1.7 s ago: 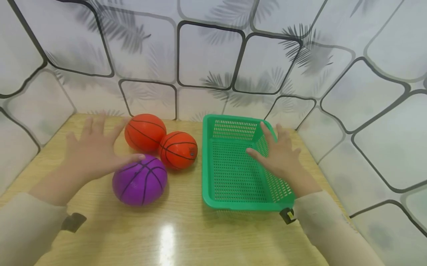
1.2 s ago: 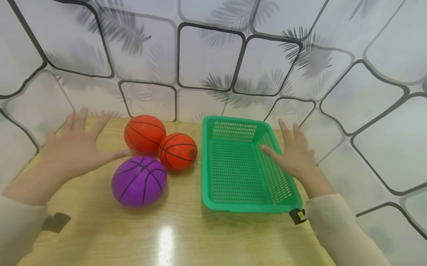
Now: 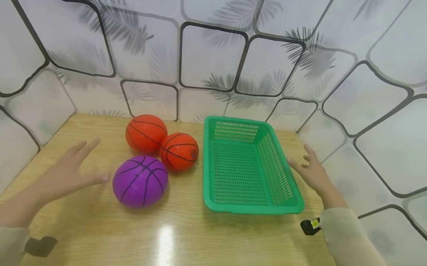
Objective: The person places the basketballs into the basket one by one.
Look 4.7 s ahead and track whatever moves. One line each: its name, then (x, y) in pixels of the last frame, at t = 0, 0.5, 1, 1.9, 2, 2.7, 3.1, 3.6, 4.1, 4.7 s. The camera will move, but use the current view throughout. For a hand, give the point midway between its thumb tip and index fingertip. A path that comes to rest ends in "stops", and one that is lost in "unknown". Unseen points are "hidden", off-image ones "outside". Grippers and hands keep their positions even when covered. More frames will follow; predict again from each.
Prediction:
purple basketball: (140, 181) (140, 181) (140, 181) (141, 180) (141, 180) (154, 173) (177, 158) (217, 137) (242, 131) (258, 131)
left hand: (104, 156) (111, 168) (123, 173) (137, 175) (137, 175) (148, 166) (171, 150) (213, 128) (239, 121) (254, 122)
right hand: (298, 151) (292, 158) (287, 160) stops

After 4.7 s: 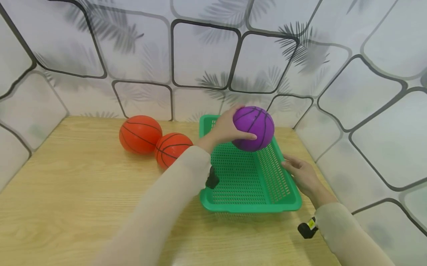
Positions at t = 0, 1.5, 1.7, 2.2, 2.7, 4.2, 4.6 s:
purple basketball: (253, 129) (245, 142) stops
left hand: (249, 120) (243, 134) (243, 135) (242, 132) (245, 120) (186, 112) (161, 113)

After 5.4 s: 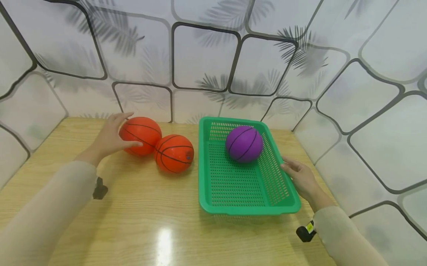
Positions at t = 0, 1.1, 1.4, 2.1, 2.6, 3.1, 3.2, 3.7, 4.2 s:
orange basketball: (140, 136) (138, 136) (133, 129) (146, 114) (177, 113) (209, 123) (215, 126) (245, 144) (256, 168)
left hand: (138, 129) (135, 132) (129, 125) (140, 109) (170, 107) (204, 117) (210, 119) (240, 137) (253, 161)

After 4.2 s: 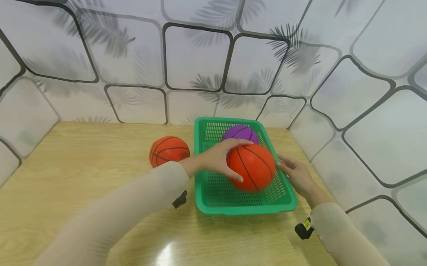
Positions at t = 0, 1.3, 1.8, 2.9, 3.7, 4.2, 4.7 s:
orange basketball: (251, 167) (253, 183) stops
left hand: (248, 161) (252, 176) (241, 160) (193, 135) (163, 145) (163, 153) (163, 152)

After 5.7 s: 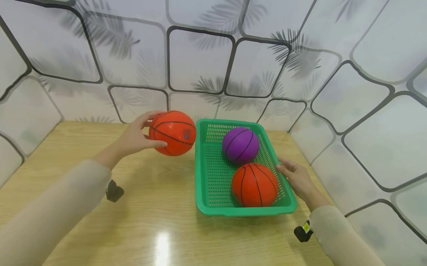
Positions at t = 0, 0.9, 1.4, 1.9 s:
orange basketball with black logo: (173, 133) (211, 130) (221, 144) (223, 152)
left hand: (166, 127) (208, 123) (220, 138) (223, 146)

